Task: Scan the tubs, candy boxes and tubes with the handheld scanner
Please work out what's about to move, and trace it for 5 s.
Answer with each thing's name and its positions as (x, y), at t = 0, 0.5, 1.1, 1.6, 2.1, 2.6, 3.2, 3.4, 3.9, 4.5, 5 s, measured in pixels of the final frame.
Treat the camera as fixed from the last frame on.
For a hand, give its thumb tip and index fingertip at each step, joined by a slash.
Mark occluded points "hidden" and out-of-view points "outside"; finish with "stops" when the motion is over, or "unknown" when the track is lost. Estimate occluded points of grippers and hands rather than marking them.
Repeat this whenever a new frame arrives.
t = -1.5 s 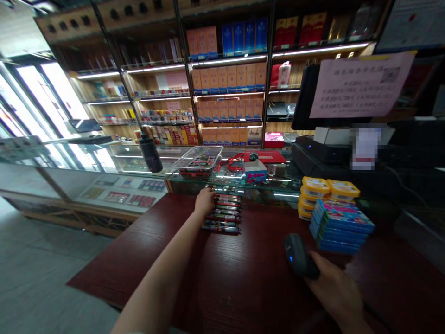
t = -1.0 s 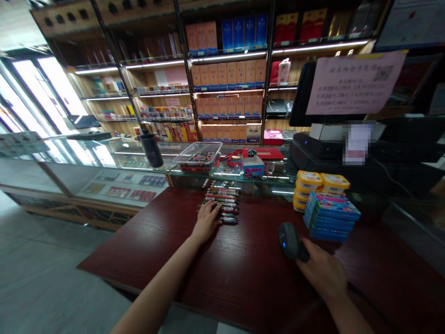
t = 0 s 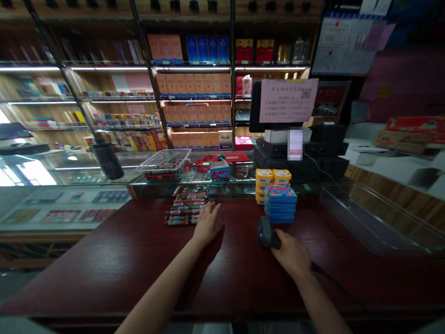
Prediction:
dark gray handheld barcode scanner: (267, 233) (267, 234) (267, 235) (266, 238) (256, 237) (255, 238) (263, 232) (262, 237) (264, 236) (263, 236) (266, 233)
small yellow tub: (264, 174) (264, 174) (256, 171) (230, 208) (232, 209) (231, 209) (223, 208) (222, 206) (218, 198) (213, 197) (213, 198)
left hand: (217, 221)/(221, 205) (256, 183)/(257, 172) (250, 179)/(251, 175) (225, 210)/(226, 208) (227, 214)/(227, 212) (227, 215)/(227, 211) (219, 216)/(223, 209) (227, 218)/(229, 211) (222, 210)/(224, 204) (222, 210)/(221, 198) (245, 198)/(248, 187)
right hand: (275, 243)/(273, 237) (276, 245)/(273, 237) (276, 245)/(274, 237) (274, 247)/(271, 240) (253, 250)/(255, 242) (252, 250)/(255, 242) (267, 241)/(268, 234) (269, 243)/(267, 238) (270, 242)/(269, 238) (271, 243)/(269, 240) (272, 240)/(271, 236)

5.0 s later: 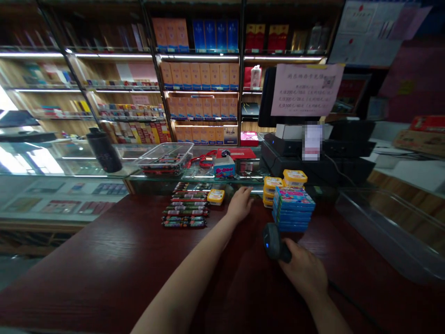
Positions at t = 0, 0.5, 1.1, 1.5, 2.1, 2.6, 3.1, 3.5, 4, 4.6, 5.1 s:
dark gray handheld barcode scanner: (275, 243) (273, 241) (274, 244) (269, 246) (263, 251) (269, 244) (269, 245) (268, 245) (269, 245) stops
small yellow tub: (273, 184) (274, 182) (237, 210) (232, 215) (233, 214) (232, 212) (215, 193) stops
left hand: (252, 200)/(255, 189) (267, 186)/(269, 187) (229, 212)/(230, 211) (225, 219)/(225, 217) (226, 220)/(226, 217) (225, 219)/(226, 217) (209, 199)/(213, 196) (212, 199)/(212, 190) (223, 200)/(210, 188) (209, 198)/(213, 196) (247, 203)/(251, 195)
right hand: (283, 253)/(280, 247) (284, 252)/(281, 246) (283, 255)/(280, 247) (269, 259)/(270, 248) (262, 268)/(262, 255) (278, 256)/(276, 244) stops

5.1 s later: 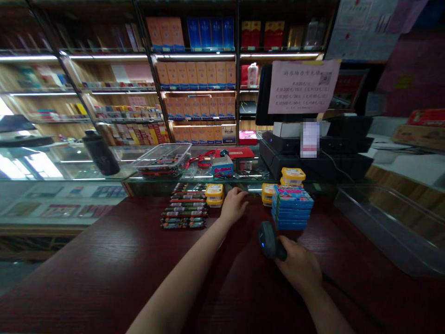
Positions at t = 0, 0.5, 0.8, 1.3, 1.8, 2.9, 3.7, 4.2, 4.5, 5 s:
small yellow tub: (268, 190) (269, 189) (259, 186) (236, 212) (235, 213) (220, 190) (214, 184) stops
left hand: (246, 202)/(249, 195) (264, 195)/(268, 193) (253, 194)/(257, 186) (231, 217)/(231, 216) (231, 218)/(230, 216) (214, 199)/(215, 194) (206, 192)/(212, 185) (246, 212)/(251, 205) (264, 208)/(267, 196) (255, 205)/(257, 205)
right hand: (278, 251)/(276, 245) (278, 249)/(278, 245) (279, 250)/(277, 244) (279, 253)/(277, 244) (261, 260)/(263, 247) (280, 251)/(277, 243) (280, 251)/(277, 244) (283, 255)/(280, 249) stops

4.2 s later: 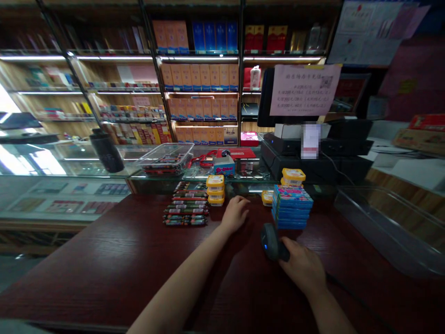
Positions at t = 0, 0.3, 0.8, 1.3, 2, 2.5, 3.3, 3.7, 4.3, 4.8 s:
small yellow tub: (267, 198) (268, 198) (263, 200) (243, 212) (241, 212) (240, 210) (218, 172) stops
left hand: (247, 211)/(251, 204) (265, 208)/(267, 196) (256, 205)/(257, 204) (238, 218)/(239, 214) (234, 216)/(234, 215) (233, 217)/(234, 213) (210, 177)/(213, 174) (209, 181)/(212, 174) (213, 185)/(212, 174) (279, 206)/(283, 191)
right hand: (282, 253)/(279, 247) (283, 252)/(279, 247) (283, 252)/(280, 247) (282, 254)/(278, 245) (266, 257)/(267, 248) (274, 248)/(276, 239) (279, 256)/(273, 245) (279, 255)/(273, 246) (278, 254)/(272, 243) (278, 254)/(275, 246)

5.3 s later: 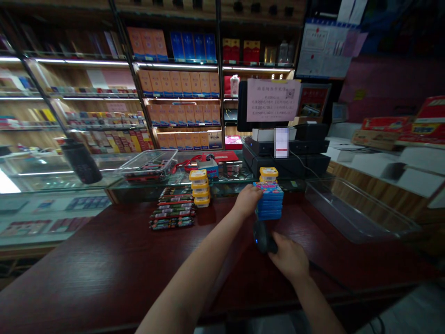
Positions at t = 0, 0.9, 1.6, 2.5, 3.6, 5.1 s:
dark gray handheld barcode scanner: (263, 238) (263, 239) (263, 241) (263, 242) (273, 236) (270, 236)
blue and pink candy box: (268, 188) (249, 189) (226, 209) (226, 211) (214, 221) (202, 218)
left hand: (260, 197)/(263, 197) (250, 197)/(255, 193) (229, 218)/(226, 218) (232, 220)/(228, 218) (213, 226)/(216, 228) (267, 201)/(273, 191)
right hand: (273, 248)/(272, 243) (272, 248)/(270, 243) (263, 254)/(264, 244) (257, 254)/(260, 248) (280, 243)/(280, 236) (279, 245)/(278, 241)

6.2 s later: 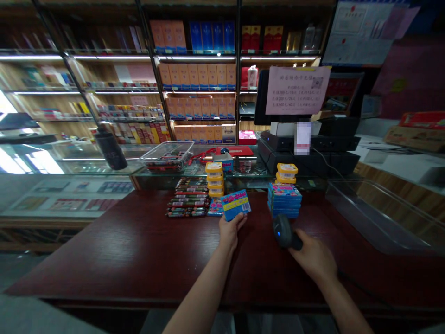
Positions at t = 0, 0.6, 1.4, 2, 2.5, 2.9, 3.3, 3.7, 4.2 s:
dark gray handheld barcode scanner: (285, 233) (276, 232) (285, 234) stops
blue and pink candy box: (215, 208) (215, 208) (215, 208) (215, 208) (215, 208) (221, 211) (232, 210) (240, 202) (238, 197)
blue and pink candy box: (236, 205) (238, 205) (241, 206) (227, 208) (223, 205) (222, 205) (232, 205) (238, 197) (236, 193)
left hand: (243, 213)/(237, 210) (245, 214)/(240, 210) (246, 215)/(242, 212) (221, 213)/(224, 212) (224, 214)/(221, 214) (218, 216)/(218, 208) (224, 217)/(228, 210) (234, 205)/(235, 205) (238, 200)/(238, 202)
right hand: (292, 243)/(290, 237) (270, 243)/(273, 240) (294, 241)/(293, 232) stops

